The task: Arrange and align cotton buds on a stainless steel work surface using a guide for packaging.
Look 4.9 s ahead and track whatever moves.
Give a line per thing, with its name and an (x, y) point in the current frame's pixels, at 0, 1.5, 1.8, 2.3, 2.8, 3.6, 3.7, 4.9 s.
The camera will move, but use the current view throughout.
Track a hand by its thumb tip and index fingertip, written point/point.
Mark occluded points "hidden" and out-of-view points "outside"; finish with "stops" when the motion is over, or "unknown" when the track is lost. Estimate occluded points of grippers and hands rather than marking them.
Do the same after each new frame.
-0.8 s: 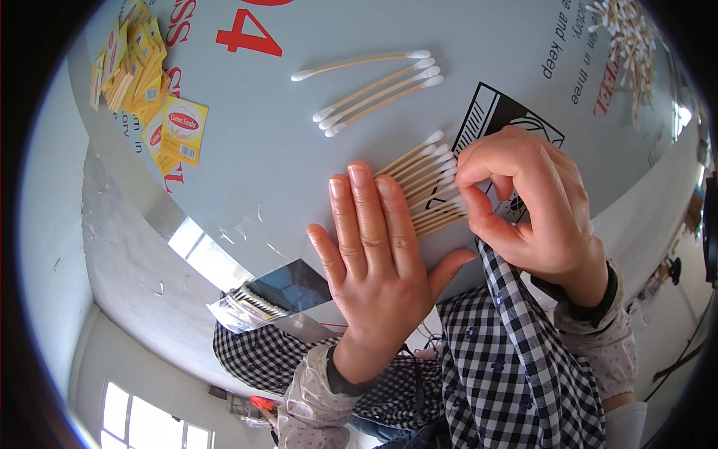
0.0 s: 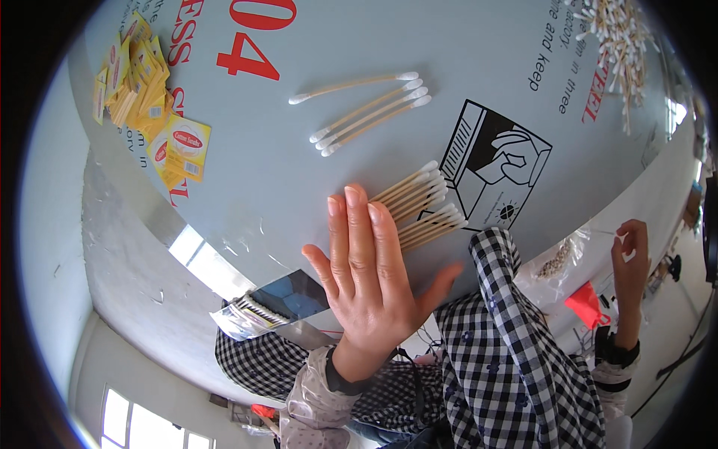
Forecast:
bunch of wooden cotton buds: (404, 213) (402, 214) (404, 213) (405, 213) (407, 213) (407, 215) (406, 214) (346, 272)
single wooden cotton bud: (371, 118) (367, 189) (368, 188) (369, 187) (371, 187) (374, 188) (373, 188) hidden
right hand: (620, 241)/(624, 230) (493, 232)/(480, 219) (490, 234)/(478, 222) (485, 220)/(472, 207) (488, 208)/(458, 203) (490, 183)/(449, 174) (490, 183)/(448, 173) (387, 308)/(370, 237)

